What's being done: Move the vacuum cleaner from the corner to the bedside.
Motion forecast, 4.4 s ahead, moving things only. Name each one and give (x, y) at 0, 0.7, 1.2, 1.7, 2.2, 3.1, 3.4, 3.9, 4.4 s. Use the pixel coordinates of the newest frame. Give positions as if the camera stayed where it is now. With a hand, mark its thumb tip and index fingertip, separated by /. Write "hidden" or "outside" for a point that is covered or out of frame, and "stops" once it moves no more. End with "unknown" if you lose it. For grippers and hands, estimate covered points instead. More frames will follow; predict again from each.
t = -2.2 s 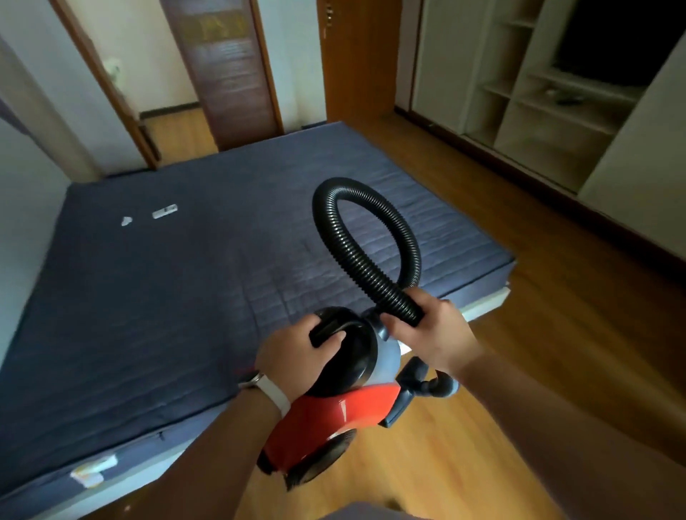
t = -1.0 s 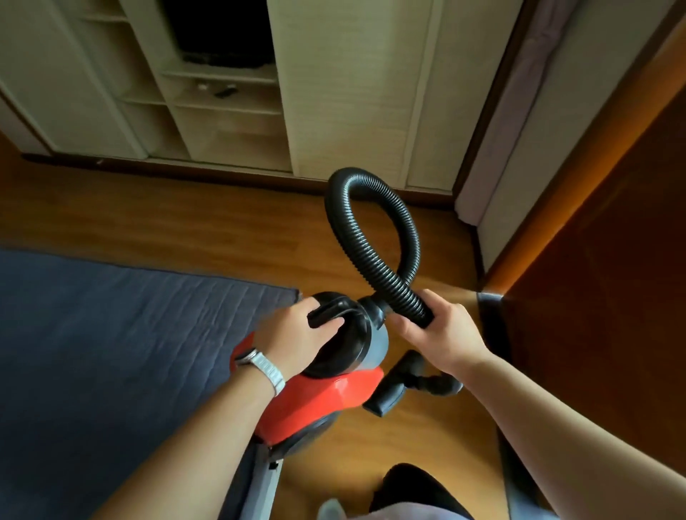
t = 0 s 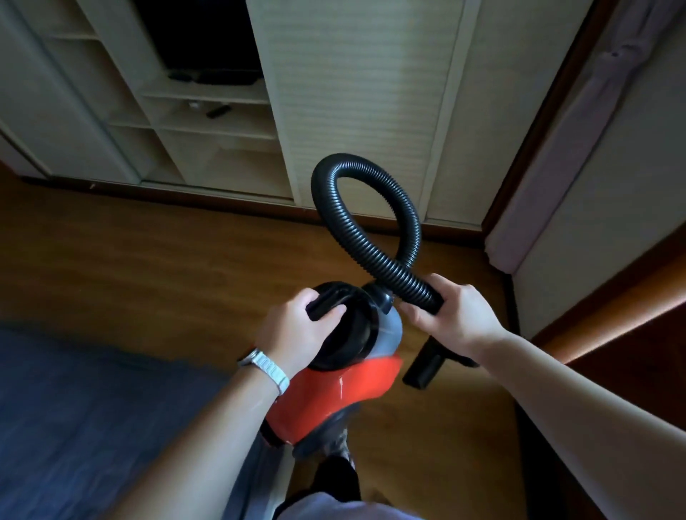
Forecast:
red and black vacuum cleaner with hose: (337, 362) (262, 211) (247, 163) (196, 143) (108, 136) (39, 118) (18, 112) outside outside
left hand: (340, 304)/(322, 306) (270, 176)/(260, 178) (245, 133)/(236, 148) (183, 120)/(171, 128) (99, 116)/(92, 126) (18, 111)/(10, 120) outside outside outside
right hand: (405, 308)/(414, 295) (307, 175)/(313, 166) (268, 130)/(269, 125) (203, 110)/(206, 110) (116, 103)/(116, 99) (31, 90)/(33, 90) (5, 86)/(7, 85) outside outside

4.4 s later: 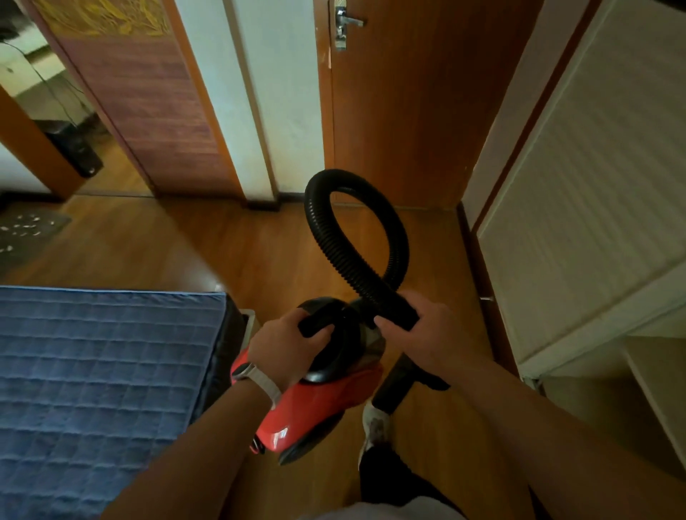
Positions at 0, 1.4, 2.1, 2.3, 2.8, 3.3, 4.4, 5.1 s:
red and black vacuum cleaner with hose: (319, 375) (218, 139) (200, 95) (189, 90) (121, 98) (53, 101) outside outside
left hand: (330, 321)/(313, 316) (222, 128)/(217, 135) (188, 90)/(183, 95) (174, 84)/(169, 90) (113, 96)/(109, 103) (37, 96)/(35, 103) outside outside
right hand: (378, 320)/(385, 316) (239, 107)/(243, 105) (202, 66)/(203, 65) (188, 63)/(188, 61) (116, 68)/(116, 68) (53, 74)/(54, 73) outside outside

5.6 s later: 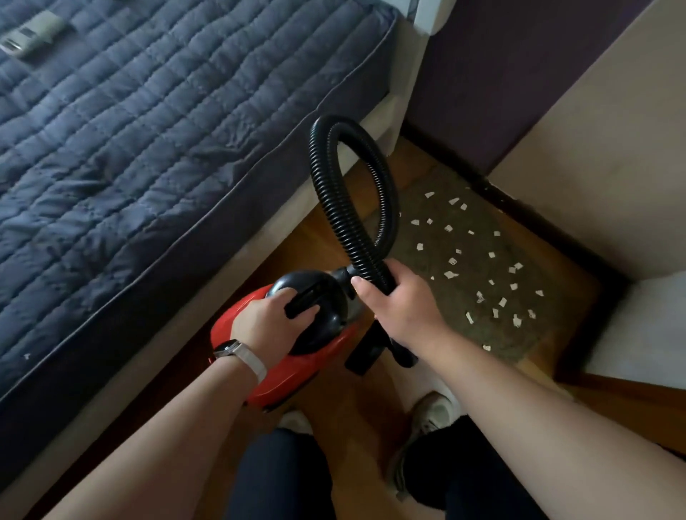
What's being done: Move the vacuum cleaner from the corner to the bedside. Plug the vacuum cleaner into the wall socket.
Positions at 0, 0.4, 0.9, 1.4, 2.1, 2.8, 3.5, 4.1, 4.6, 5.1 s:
red and black vacuum cleaner with hose: (289, 339) (300, 318) (306, 310) (306, 295) (314, 306) (317, 303) (311, 301) (311, 303) (314, 310) (316, 304)
black power cord with plug: hidden hidden (264, 361) (264, 361) (264, 361) (264, 361) (264, 361) (258, 364) (259, 368) (263, 328)
left hand: (315, 305)/(293, 312) (313, 295)/(305, 298) (309, 280)/(303, 282) (315, 271)/(306, 276) (316, 285)/(313, 277) (315, 292)/(317, 281) (271, 324)/(271, 318) (273, 324)/(278, 316) (279, 334)/(280, 325) (271, 334)/(269, 335)
right hand: (355, 277)/(362, 279) (330, 286)/(339, 284) (341, 287)/(348, 285) (344, 283)/(351, 280) (333, 288)/(336, 270) (325, 290)/(325, 258) (304, 294)/(305, 289) (309, 304)/(312, 297) (322, 310)/(328, 300) (321, 302)/(330, 294)

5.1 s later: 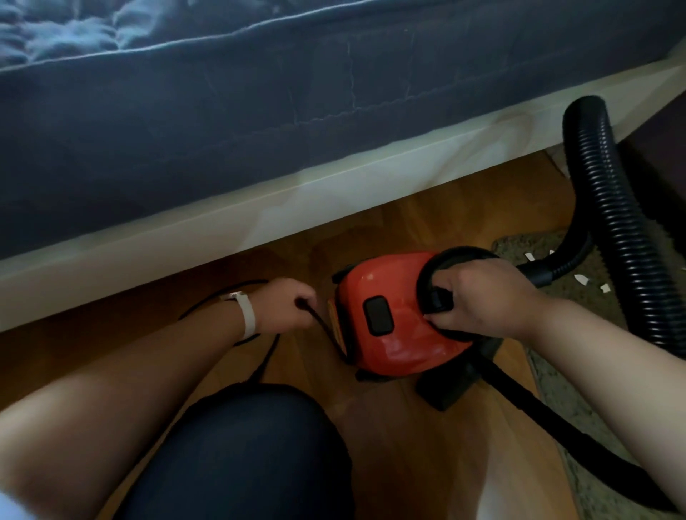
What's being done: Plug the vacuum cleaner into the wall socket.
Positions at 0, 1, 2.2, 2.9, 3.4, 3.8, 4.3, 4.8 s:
red and black vacuum cleaner with hose: (413, 311) (410, 304) (398, 305) stops
black power cord with plug: (303, 307) (289, 268) (315, 212) (346, 265) (278, 135) hidden hidden hidden
left hand: (312, 320)/(309, 321) (306, 260)/(299, 284) (355, 199)/(325, 227) (367, 209)/(287, 264) unknown
right hand: (427, 312)/(457, 305) (421, 308)/(442, 301) (409, 216)/(429, 247) (538, 238)/(585, 285) unknown

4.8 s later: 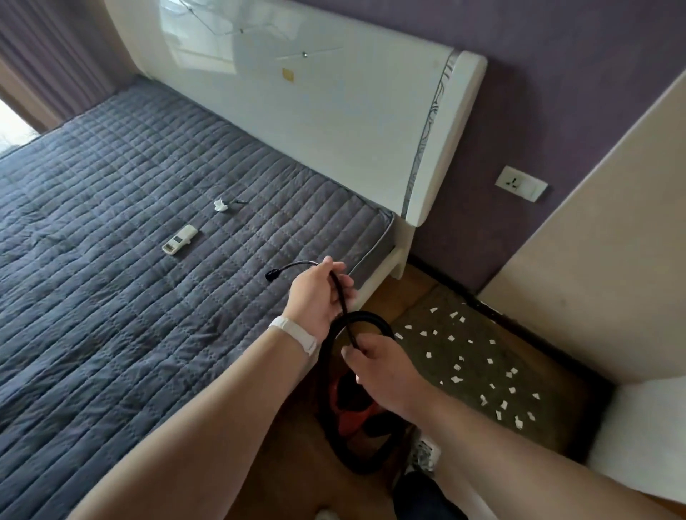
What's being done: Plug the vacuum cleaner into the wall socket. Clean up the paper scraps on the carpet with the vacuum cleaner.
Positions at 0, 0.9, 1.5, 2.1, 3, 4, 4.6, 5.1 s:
black power cord with plug: (327, 270) (440, 211) (476, 225) (481, 224) (485, 215) (482, 228) stops
left hand: (329, 259)/(346, 270) (468, 152)/(484, 169) (501, 188)/(505, 197) (506, 195)/(511, 205) (508, 189)/(510, 199) (443, 277)/(437, 262) (373, 362)/(365, 343) (325, 452)/(320, 426)
right hand: (345, 346)/(364, 366) (453, 217)/(447, 239) (481, 228)/(475, 239) (486, 228)/(478, 236) (491, 222)/(489, 232) (466, 271)/(470, 260) (423, 349)/(426, 333) (379, 436)/(385, 418)

